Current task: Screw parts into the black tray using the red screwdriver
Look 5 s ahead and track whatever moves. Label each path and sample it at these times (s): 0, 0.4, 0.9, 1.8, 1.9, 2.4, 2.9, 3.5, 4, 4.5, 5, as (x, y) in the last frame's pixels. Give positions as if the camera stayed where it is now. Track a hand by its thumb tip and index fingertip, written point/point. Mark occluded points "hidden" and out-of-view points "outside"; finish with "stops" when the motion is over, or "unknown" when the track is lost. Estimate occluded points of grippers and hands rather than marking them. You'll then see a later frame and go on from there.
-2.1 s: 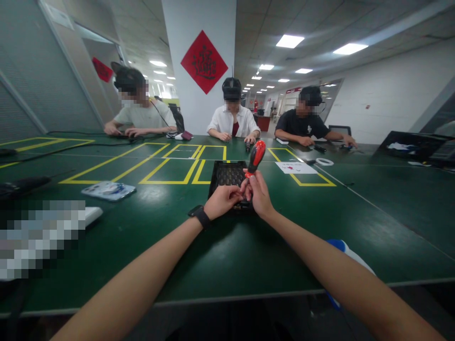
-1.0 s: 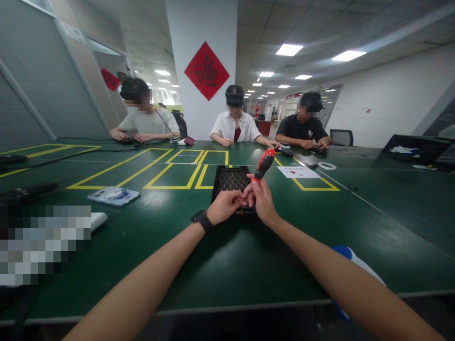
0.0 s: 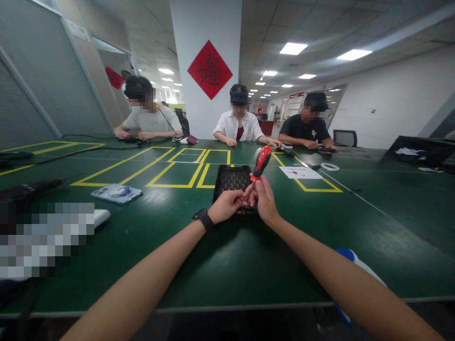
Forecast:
red and black screwdriver: (256, 174) (259, 176) (257, 175) (259, 174) (257, 175) (258, 174) (261, 175) (258, 175) (258, 176) (265, 178) (218, 154)
left hand: (247, 203)/(247, 205) (248, 204)/(247, 204) (250, 205)/(245, 203) (247, 203)/(246, 204) (249, 204)/(247, 204) (248, 204)/(247, 204) (249, 205)/(247, 202) (249, 203)/(248, 205) (247, 203)/(246, 205) (248, 202)/(248, 204) (213, 177)/(214, 183)
right hand: (260, 182)/(252, 178) (259, 182)/(252, 177) (257, 183)/(252, 176) (258, 182)/(253, 177) (258, 182)/(253, 178) (258, 182)/(253, 177) (259, 181)/(254, 176) (259, 182)/(253, 176) (259, 182)/(253, 177) (257, 184)/(254, 176) (270, 176)/(268, 173)

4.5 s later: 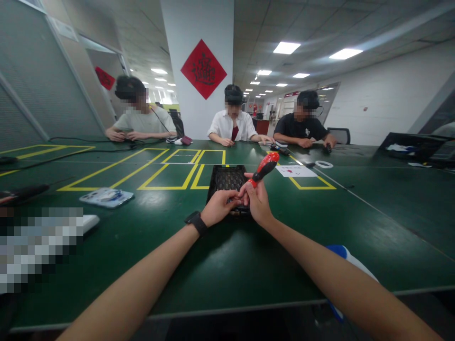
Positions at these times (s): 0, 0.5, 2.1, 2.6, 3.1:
black tray: (230, 190) (230, 190) (339, 199) (344, 205) (344, 205)
red and black screwdriver: (257, 178) (210, 155) (205, 183) stops
small brass-colored metal part: hidden (228, 214) (361, 224) (376, 232) (379, 232)
left hand: (241, 202)/(242, 204) (206, 178)/(207, 184) (208, 192)/(203, 199) stops
right hand: (249, 184)/(246, 176) (262, 175)/(261, 173) (357, 195)/(357, 201) (362, 198)/(363, 203) (356, 220)/(363, 221)

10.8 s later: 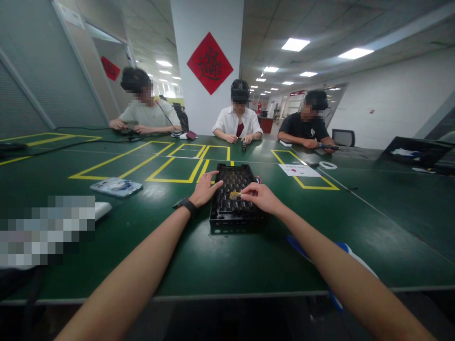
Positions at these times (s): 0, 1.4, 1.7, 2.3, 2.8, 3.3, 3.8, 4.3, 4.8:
small brass-colored metal part: (235, 195) (230, 212) stops
right hand: (241, 198)/(241, 197) (236, 213)/(234, 210) (235, 212)/(235, 207) (236, 212)/(234, 207) (236, 212)/(233, 206) stops

